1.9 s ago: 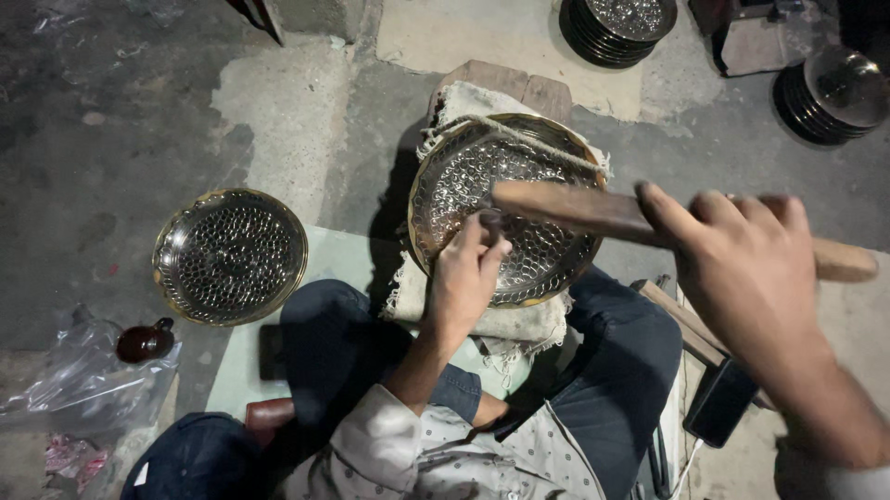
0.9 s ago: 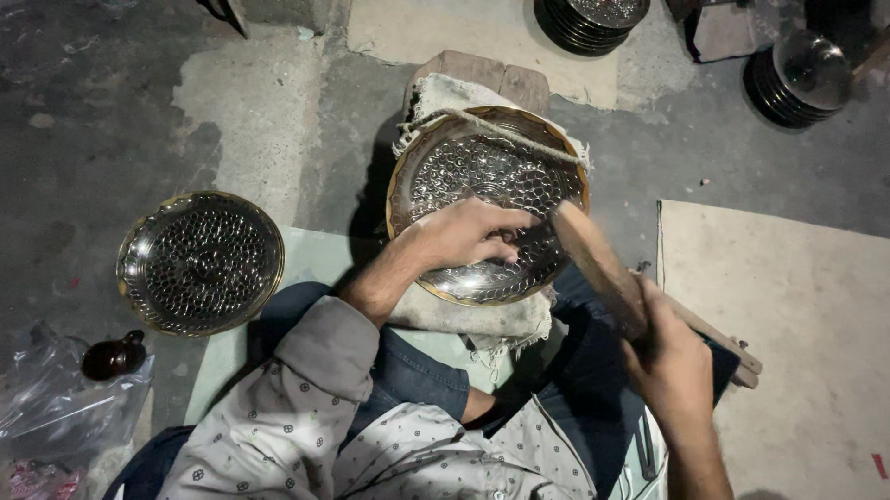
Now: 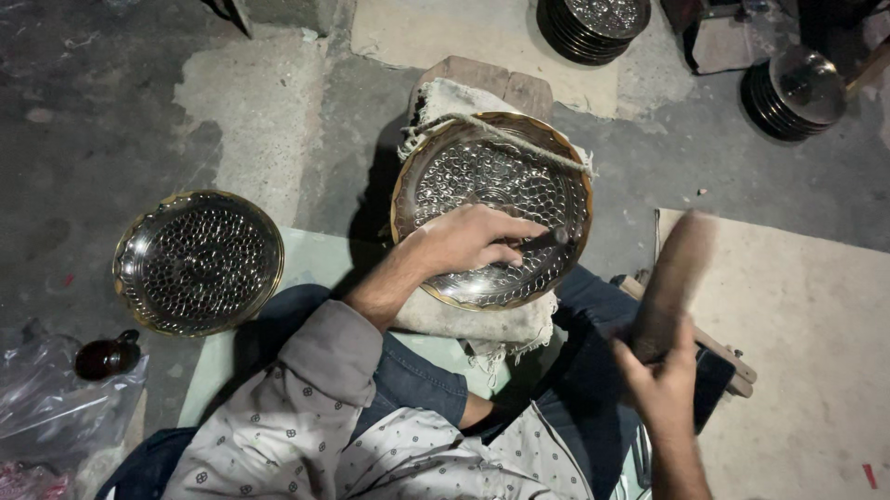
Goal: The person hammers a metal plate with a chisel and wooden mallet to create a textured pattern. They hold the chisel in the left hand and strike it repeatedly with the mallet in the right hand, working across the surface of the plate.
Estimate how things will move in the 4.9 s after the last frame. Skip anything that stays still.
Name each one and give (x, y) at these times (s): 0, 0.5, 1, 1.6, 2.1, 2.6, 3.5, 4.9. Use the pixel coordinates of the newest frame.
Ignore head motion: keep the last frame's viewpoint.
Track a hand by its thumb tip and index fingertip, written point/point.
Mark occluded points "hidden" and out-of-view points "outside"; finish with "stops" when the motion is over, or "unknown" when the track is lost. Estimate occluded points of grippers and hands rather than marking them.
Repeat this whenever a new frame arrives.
wooden mallet stick: (665, 308) (626, 313) (618, 309) (607, 364) (595, 360) (605, 324) (584, 332) (616, 260)
small dark metal chisel: (542, 242) (533, 247) (530, 243) (527, 227) (522, 260) (535, 258) (531, 262) (371, 206)
left hand: (521, 264)/(547, 231) (514, 266)/(540, 232) (510, 260)/(537, 231) (513, 258)/(539, 223) (500, 278)/(532, 251) (508, 274)/(536, 252) (505, 272)/(532, 253) (405, 216)/(390, 191)
right hand: (618, 343)/(661, 304) (612, 352)/(649, 303) (607, 356)/(641, 301) (570, 398)/(603, 358) (561, 400)/(605, 359) (577, 364)/(628, 317) (566, 380)/(607, 329) (574, 298)/(609, 252)

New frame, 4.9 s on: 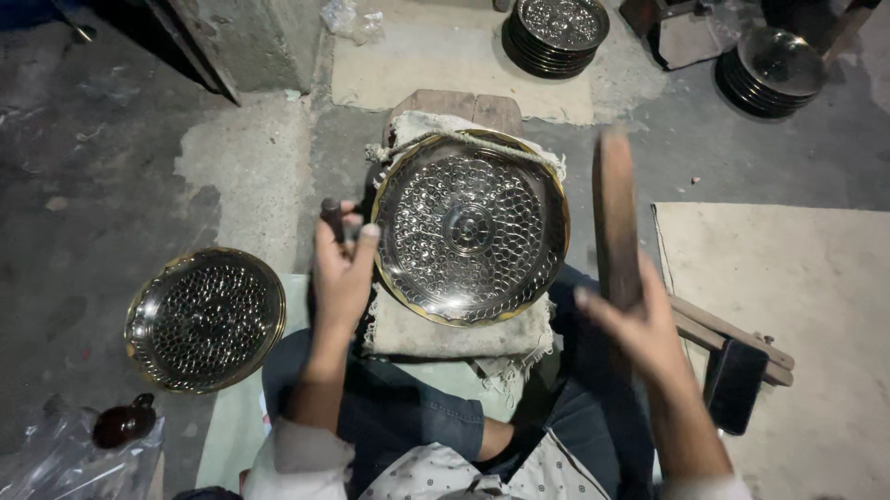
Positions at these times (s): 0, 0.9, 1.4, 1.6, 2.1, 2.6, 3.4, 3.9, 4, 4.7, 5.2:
wooden mallet stick: (619, 243) (586, 193) (670, 292) (682, 327) (637, 323) (598, 244) (541, 190) (525, 185) (563, 199) (590, 199) (596, 203)
small dark metal chisel: (334, 219) (356, 181) (328, 256) (352, 253) (423, 216) (438, 230) (435, 235) (434, 230) (436, 231) (439, 231) (423, 229)
thin beige rope: (473, 140) (461, 197) (467, 201) stops
left hand: (372, 226)/(354, 202) (383, 155)/(373, 149) (343, 261)/(342, 236) (378, 264)/(380, 247) (456, 243)/(443, 214) (458, 244)/(441, 218) (454, 243)/(438, 242) (454, 242)/(441, 239) (454, 243)/(440, 242) (453, 245)/(441, 237) (443, 235)/(434, 228)
right hand: (576, 294)/(610, 237) (537, 228)/(582, 173) (623, 339)/(653, 303) (640, 366)/(660, 347) (609, 365)/(628, 341) (634, 290)/(629, 231) (575, 196)/(549, 152) (562, 220)/(542, 152) (594, 205)/(549, 165) (613, 202)/(576, 167) (626, 212)/(585, 169)

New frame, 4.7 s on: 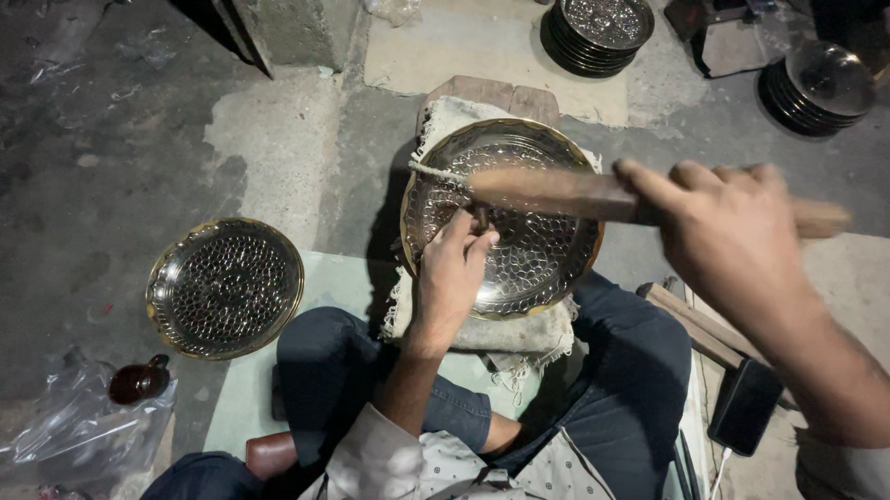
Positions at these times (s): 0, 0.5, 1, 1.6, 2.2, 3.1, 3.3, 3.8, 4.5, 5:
wooden mallet stick: (640, 200) (650, 204) (715, 211) (619, 222) (611, 202) (639, 233) (647, 238) (645, 241) (619, 216) (635, 209)
small dark metal chisel: (480, 219) (464, 216) (515, 214) (510, 213) (518, 210) (512, 218) (514, 215) (519, 222) stops
left hand: (493, 235)/(481, 226) (483, 224)/(475, 216) (521, 242)/(519, 199) (529, 236)/(514, 211) (526, 238)/(516, 206) (520, 243)/(510, 223) (516, 245)/(511, 203) (520, 253)/(524, 210) stops
right hand: (664, 206)/(629, 167) (681, 216)/(644, 169) (684, 270)/(725, 202) (650, 248)/(638, 198) (632, 244)/(640, 177) (662, 260)/(651, 212) (675, 267)/(662, 214) (659, 271)/(659, 214) (641, 276)/(647, 200) (629, 262)/(653, 197)

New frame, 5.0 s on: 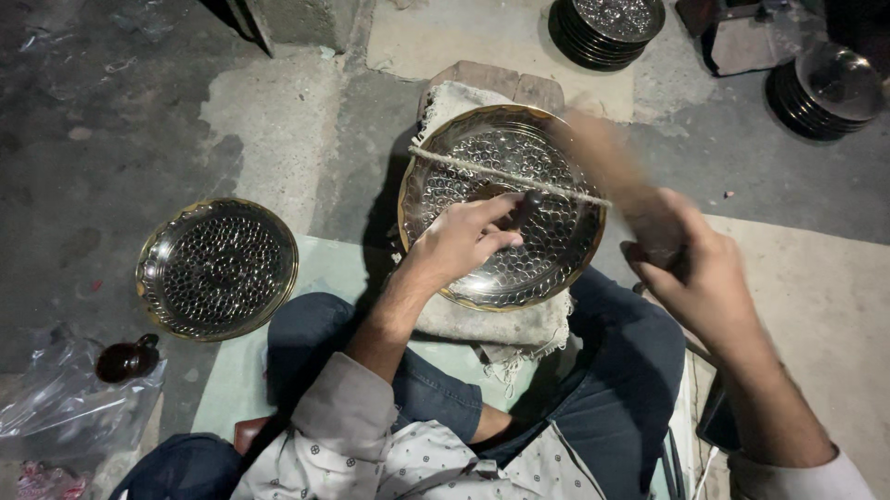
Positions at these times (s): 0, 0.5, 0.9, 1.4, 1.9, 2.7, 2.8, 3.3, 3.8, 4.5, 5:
wooden mallet stick: (637, 201) (691, 207) (668, 291) (662, 250) (635, 250) (655, 263) (671, 267) (703, 265) (657, 269) (638, 248) (681, 245)
small dark metal chisel: (524, 208) (526, 210) (548, 209) (540, 207) (541, 207) (556, 213) (558, 214) (557, 211) (541, 215) (536, 221) (546, 218)
left hand: (518, 241)/(520, 198) (520, 241)/(529, 199) (535, 241)/(551, 193) (533, 245)/(547, 203) (531, 246)/(547, 205) (530, 246)/(553, 207) (533, 245)/(555, 204) (535, 239)/(553, 200) (532, 247)/(541, 200) (530, 250)/(538, 217) (530, 247)/(544, 205)
right hand: (629, 255)/(656, 190) (655, 267)/(690, 198) (637, 337)/(673, 281) (659, 300)/(686, 241) (652, 300)/(669, 242) (653, 314)/(683, 256) (647, 315)/(684, 253) (659, 304)/(693, 257) (675, 317)/(693, 259) (662, 292)/(670, 237) (648, 297)/(680, 242)

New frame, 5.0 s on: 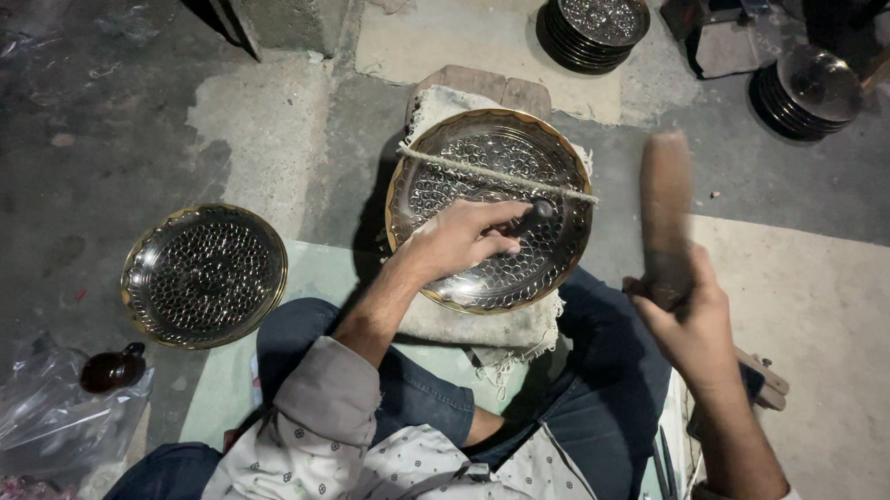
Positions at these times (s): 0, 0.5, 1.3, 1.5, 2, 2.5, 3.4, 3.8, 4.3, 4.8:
wooden mallet stick: (666, 243) (660, 254) (743, 287) (624, 269) (634, 253) (636, 257) (645, 275) (622, 244) (607, 215) (585, 194)
small dark metal chisel: (533, 218) (528, 219) (526, 232) (524, 230) (530, 230) (534, 231) (493, 209) (480, 221) stops
left hand: (517, 248)/(531, 205) (518, 245)/(527, 204) (507, 262)/(524, 219) (508, 260)/(522, 219) (510, 259)/(524, 219) (510, 258)/(524, 223) (497, 241)/(495, 199) (491, 249)/(480, 209) (492, 243)/(475, 223) (488, 245)/(474, 221)
right hand: (635, 295)/(665, 240) (659, 307)/(680, 237) (657, 325)/(718, 280) (629, 318)/(663, 260) (616, 312)/(640, 243) (615, 311)/(649, 249) (636, 333)/(668, 268) (646, 276)/(647, 227) (619, 234)/(614, 176) (616, 231)/(600, 180)

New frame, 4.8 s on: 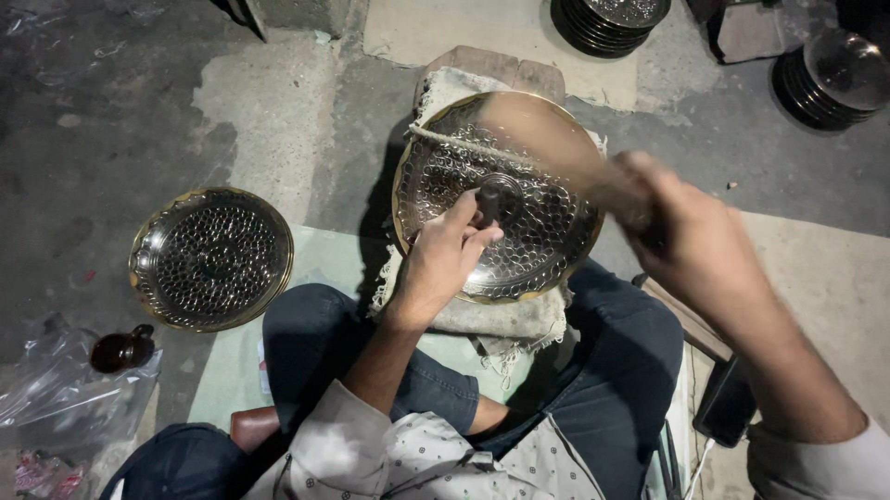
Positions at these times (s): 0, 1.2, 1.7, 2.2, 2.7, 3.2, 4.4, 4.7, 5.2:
wooden mallet stick: (601, 181) (659, 204) (639, 237) (635, 207) (617, 226) (621, 203) (651, 297) (633, 318) (624, 282)
small dark metal chisel: (489, 204) (492, 207) (500, 209) (502, 213) (499, 215) (505, 214) (513, 206) (525, 237) (517, 236)
left hand: (498, 233)/(484, 207) (501, 237)/(493, 197) (501, 244)/(495, 196) (505, 245)/(502, 198) (505, 244)/(496, 203) (505, 247)/(503, 200) (502, 242)/(514, 194) (500, 263)/(528, 223) (503, 263)/(527, 219)
right hand: (632, 220)/(617, 166) (670, 229)/(660, 167) (654, 272)/(671, 222) (648, 260)/(661, 192) (631, 259)/(642, 196) (640, 260)/(633, 206) (635, 359)/(666, 300) (609, 363)/(649, 312) (613, 333)/(655, 267)

